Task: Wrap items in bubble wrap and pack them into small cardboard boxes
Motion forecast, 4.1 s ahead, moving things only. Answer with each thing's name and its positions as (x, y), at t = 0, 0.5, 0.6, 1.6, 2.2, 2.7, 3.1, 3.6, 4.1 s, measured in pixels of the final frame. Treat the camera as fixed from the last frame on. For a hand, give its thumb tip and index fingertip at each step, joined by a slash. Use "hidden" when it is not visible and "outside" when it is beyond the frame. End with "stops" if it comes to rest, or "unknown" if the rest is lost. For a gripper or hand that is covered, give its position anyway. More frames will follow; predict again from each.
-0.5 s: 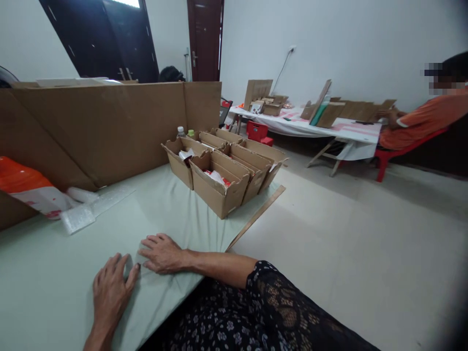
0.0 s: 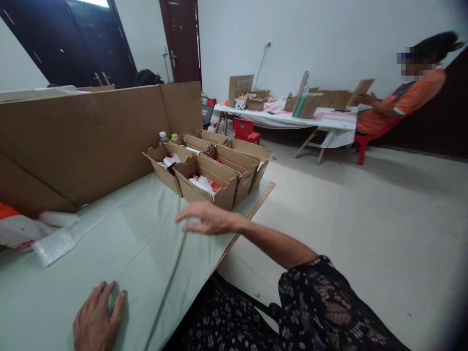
clear bubble wrap pouch: (202, 183) (200, 184) (199, 185) (161, 237) (172, 238) (144, 247) (116, 259) (106, 218) (100, 195)
small white packet: hidden hidden hidden hidden hidden (220, 153) (137, 240) hidden hidden
left hand: (119, 294)/(113, 285) (123, 293)/(116, 284) (133, 284)/(127, 274) (170, 242)/(161, 233) (177, 242)/(172, 237) (148, 251)/(150, 243) (123, 266)/(129, 249) unknown
right hand: (181, 230)/(175, 224) (201, 182)/(198, 180) (202, 184)/(199, 184) (204, 161)/(199, 156) (223, 172)/(220, 172) (221, 148)/(221, 150) (139, 232)/(136, 236) (192, 186)/(187, 187) (236, 157)/(233, 158)

